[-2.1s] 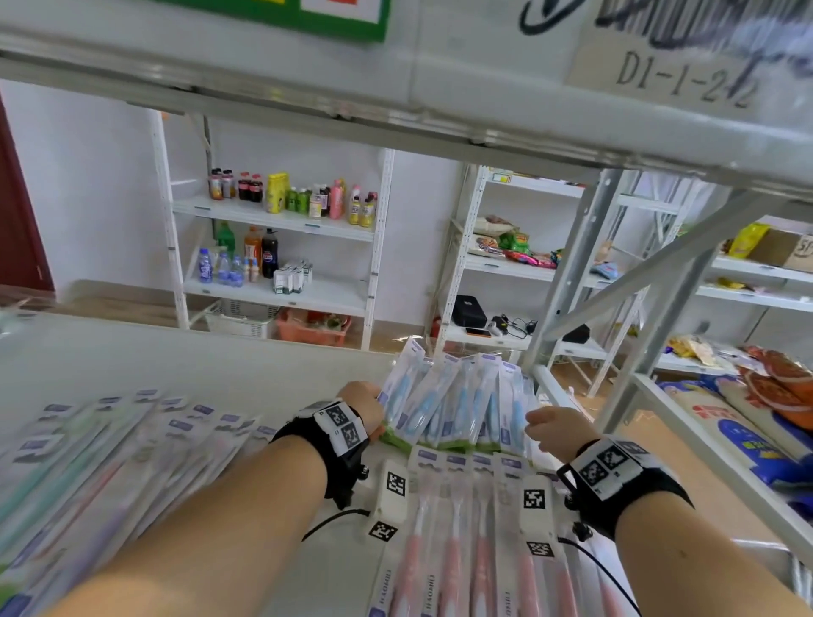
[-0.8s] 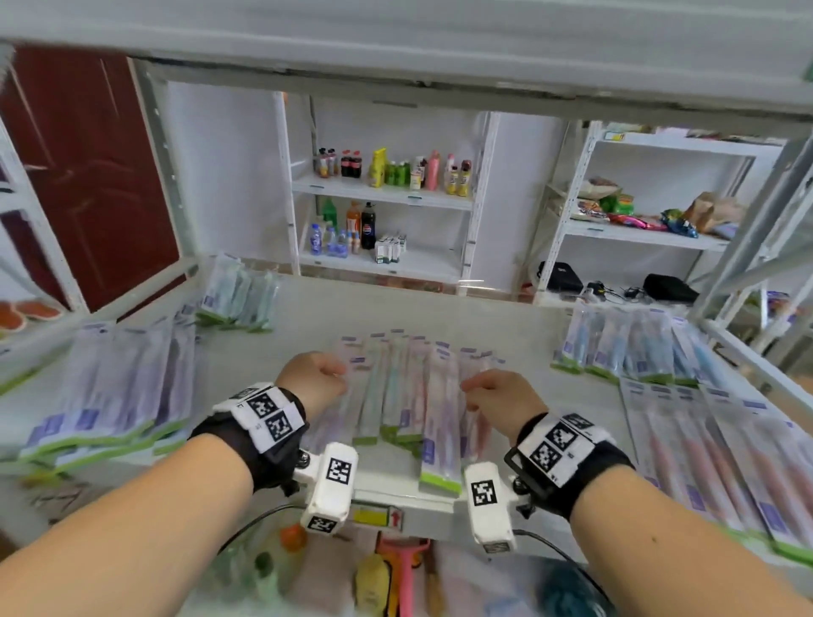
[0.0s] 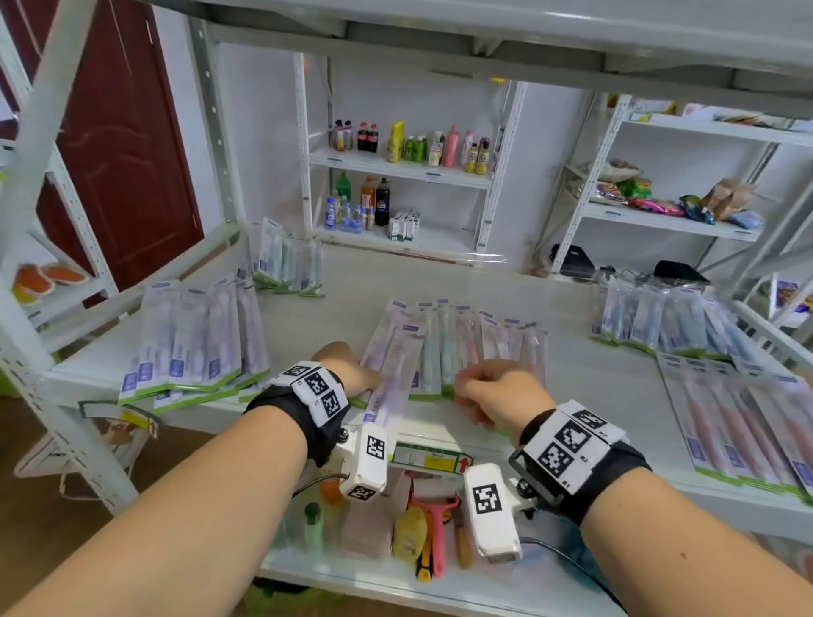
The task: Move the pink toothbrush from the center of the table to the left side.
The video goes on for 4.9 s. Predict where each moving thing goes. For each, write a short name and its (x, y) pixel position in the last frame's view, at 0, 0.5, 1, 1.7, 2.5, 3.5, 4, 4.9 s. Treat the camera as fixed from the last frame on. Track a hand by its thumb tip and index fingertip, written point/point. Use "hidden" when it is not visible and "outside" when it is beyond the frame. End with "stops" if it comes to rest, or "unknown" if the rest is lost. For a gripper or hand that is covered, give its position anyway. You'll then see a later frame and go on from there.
purple toothbrush pack: (381, 337) (354, 326) (355, 324) (342, 320) (326, 309) (194, 327) stops
purple toothbrush pack: (394, 379) (395, 390) (388, 390) (388, 378) (368, 356) (269, 330) stops
green toothbrush pack: (428, 350) (428, 350) (428, 350) (428, 350) (428, 350) (428, 350) (428, 350) (392, 336)
left hand: (377, 382)/(362, 389) (341, 351)/(340, 360) (340, 351)/(341, 358) (334, 351)/(335, 359) (320, 346)/(321, 358) (181, 340)/(174, 343) (302, 333)/(304, 326) (388, 378)/(370, 372)
right hand: (457, 385)/(454, 383) (367, 414)/(409, 422) (380, 422)/(407, 425) (392, 407)/(412, 420) (375, 371)/(384, 355) (308, 368)/(304, 352) (388, 353)/(383, 343) (454, 356)/(451, 364)

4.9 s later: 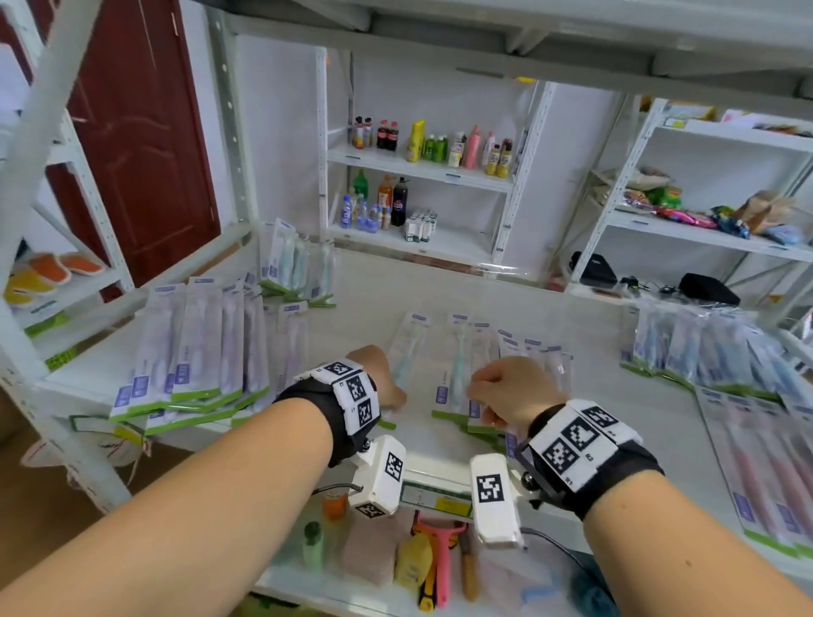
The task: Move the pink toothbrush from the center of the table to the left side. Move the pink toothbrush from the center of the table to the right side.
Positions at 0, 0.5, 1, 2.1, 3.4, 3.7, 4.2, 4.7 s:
green toothbrush pack: (405, 356) (380, 328) (344, 319) (265, 261) (303, 262) stops
green toothbrush pack: (453, 365) (440, 360) (401, 351) (361, 284) (348, 283) stops
left hand: (399, 404)/(380, 397) (351, 339)/(349, 360) (305, 332)/(307, 345) (239, 270)/(242, 272) (327, 323)/(339, 314) (378, 369)/(395, 362) (473, 409)/(459, 419) (503, 409)/(478, 415)
right hand: (473, 385)/(470, 394) (437, 392)/(455, 389) (407, 402)/(428, 384) (364, 295)/(372, 297) (387, 329)/(382, 318) (490, 345)/(482, 330) (583, 402)/(582, 389) (549, 415)/(576, 425)

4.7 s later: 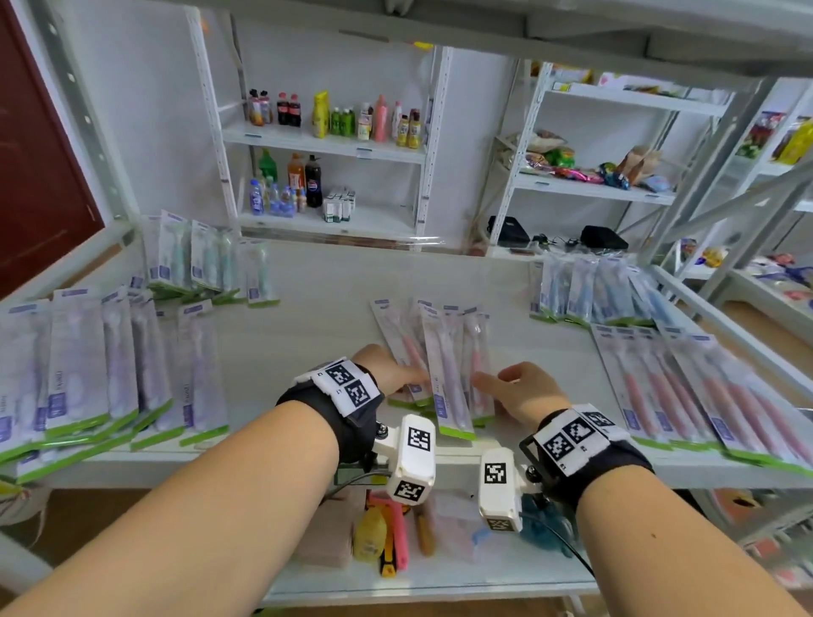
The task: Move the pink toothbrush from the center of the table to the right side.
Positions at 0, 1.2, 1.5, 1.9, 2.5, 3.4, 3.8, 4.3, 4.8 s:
pink toothbrush pack: (398, 343) (398, 330) (398, 331) (398, 328) (418, 306) (657, 371) (662, 383) stops
pink toothbrush pack: (478, 363) (519, 356) (519, 355) (514, 351) (549, 343) (804, 410) (791, 400) stops
left hand: (428, 375)/(406, 386) (379, 359)/(387, 361) (377, 360)/(382, 361) (375, 359)/(382, 360) (399, 344)/(408, 351) (659, 395)/(672, 390) (652, 399)/(648, 379) (553, 372)/(556, 356) (410, 371)/(419, 363)
right hand: (471, 373)/(496, 377) (517, 379)/(512, 380) (516, 377)/(513, 379) (515, 378)/(513, 377) (552, 371)/(545, 371) (807, 425)/(797, 431) outside/(802, 406) (689, 373)/(675, 361) (525, 370)/(522, 363)

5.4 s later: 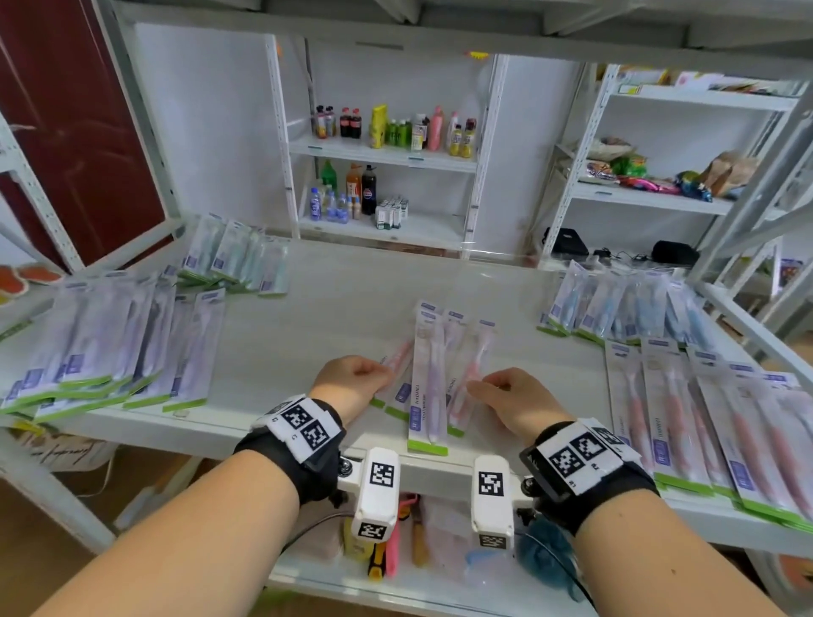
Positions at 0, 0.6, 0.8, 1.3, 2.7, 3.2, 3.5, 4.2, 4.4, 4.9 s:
purple toothbrush pack: (428, 378) (429, 376) (431, 367) (340, 333) (339, 332) (132, 294) (59, 315) (94, 318) stops
purple toothbrush pack: (450, 350) (450, 350) (450, 350) (456, 376) (433, 317) (251, 322) (197, 332) (190, 338) stops
pink toothbrush pack: (469, 375) (469, 375) (468, 377) (426, 365) hidden (420, 376) stops
left hand: (394, 366)/(388, 374) (434, 403)/(409, 408) (408, 390)/(403, 395) (324, 363)/(326, 370) (320, 364)/(317, 368) (96, 328)/(109, 339) (24, 344)/(34, 348) (59, 343)/(76, 333) (63, 345)/(78, 331) (201, 332)/(218, 314)
right hand: (468, 380)/(478, 384) (469, 385)/(481, 384) (468, 385)/(480, 385) (424, 382)/(407, 364) (436, 353)/(445, 357) (272, 338)/(266, 351) (217, 342)/(220, 351) (216, 356)/(222, 344) (227, 355)/(232, 345) (326, 356)/(326, 345)

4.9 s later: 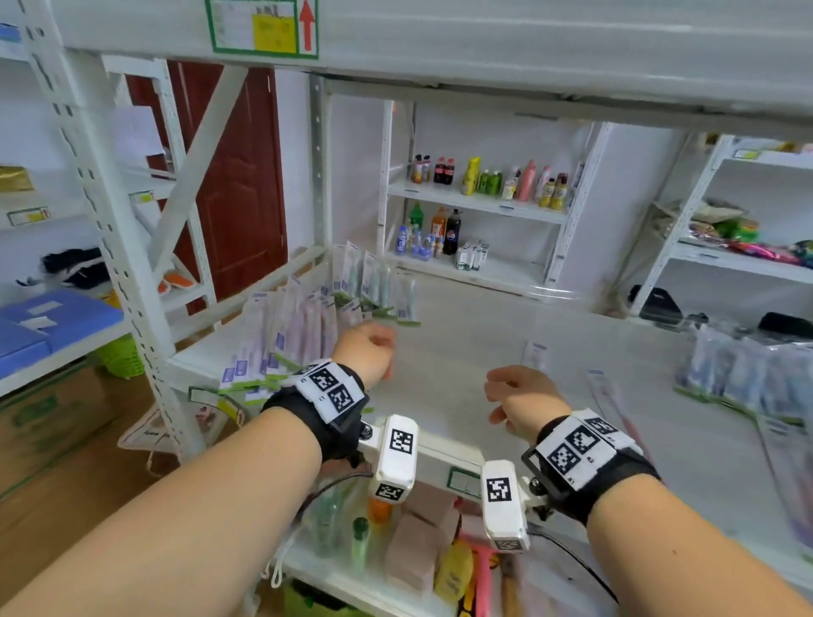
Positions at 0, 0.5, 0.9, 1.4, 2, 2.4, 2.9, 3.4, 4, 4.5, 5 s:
pink toothbrush pack: (533, 359) (542, 387) (551, 388) (549, 385) (543, 388) (649, 415) outside outside hidden hidden hidden
pink toothbrush pack: (614, 410) (651, 434) (655, 431) (648, 429) (691, 405) (792, 445) outside outside hidden hidden hidden
bunch of pink toothbrush packs: (790, 477) (790, 477) (790, 477) (790, 477) (790, 477) (790, 477) (790, 477) outside outside outside (615, 447)
left hand: (383, 348)/(395, 334) (546, 419)/(513, 410) (550, 441)/(515, 427) (535, 424)/(507, 412) (525, 402)/(518, 413) (615, 443)/(628, 443) outside outside outside outside (585, 468)/(583, 418)
right hand: (488, 385)/(484, 375) (640, 461)/(658, 478) (627, 472)/(662, 479) (650, 477)/(678, 463) (688, 456)/(702, 458) (804, 491)/(777, 482) outside outside outside outside (664, 474)/(663, 451)

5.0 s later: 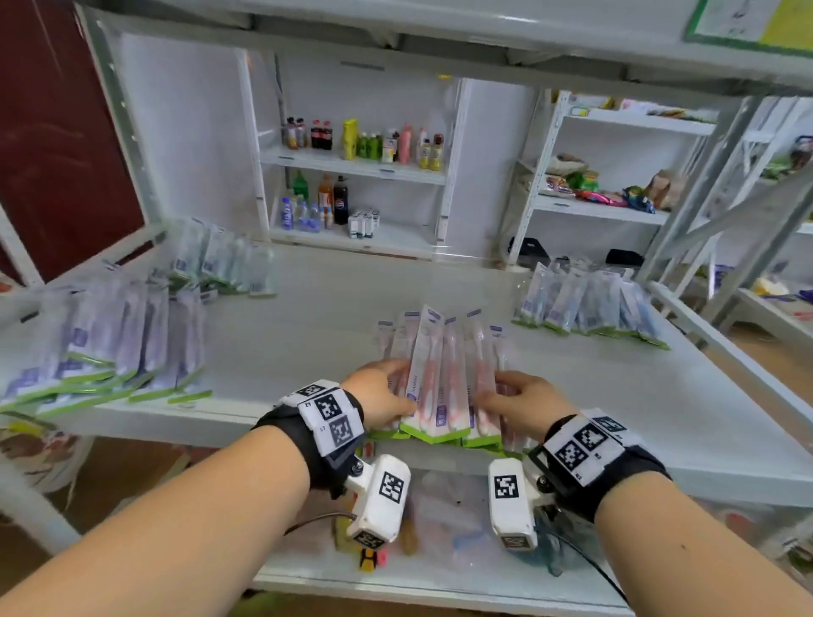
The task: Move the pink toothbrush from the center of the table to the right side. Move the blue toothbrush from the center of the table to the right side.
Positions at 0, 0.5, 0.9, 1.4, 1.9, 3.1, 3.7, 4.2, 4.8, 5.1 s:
bunch of pink toothbrush packs: (445, 379) (314, 360) stops
bunch of blue toothbrush packs: (589, 303) (589, 303) (589, 303) (589, 303) (594, 302) (530, 319) (479, 366) (475, 367) (497, 357) (497, 357)
blue toothbrush pack: hidden hidden hidden hidden hidden hidden (478, 356) (478, 356) (523, 333) (638, 379)
blue toothbrush pack: hidden hidden hidden hidden hidden hidden (518, 373) (514, 365) (621, 341) (701, 374)
left hand: (415, 403)/(416, 359) (258, 384)/(268, 343) (294, 342)/(293, 310) (494, 320)/(483, 297) (556, 310)/(542, 311) (514, 355)/(500, 329) (457, 409)/(443, 365) (420, 380)/(410, 343) (533, 348)/(535, 345) (645, 406)/(669, 400)
right hand: (474, 393)/(479, 374) (326, 373)/(338, 358) (370, 341)/(383, 327) (582, 322)/(595, 317) (630, 312)/(643, 309) (547, 338)/(542, 319) (496, 389)/(493, 362) (475, 388)/(494, 389) (619, 376)/(636, 392) (704, 410)/(731, 427)

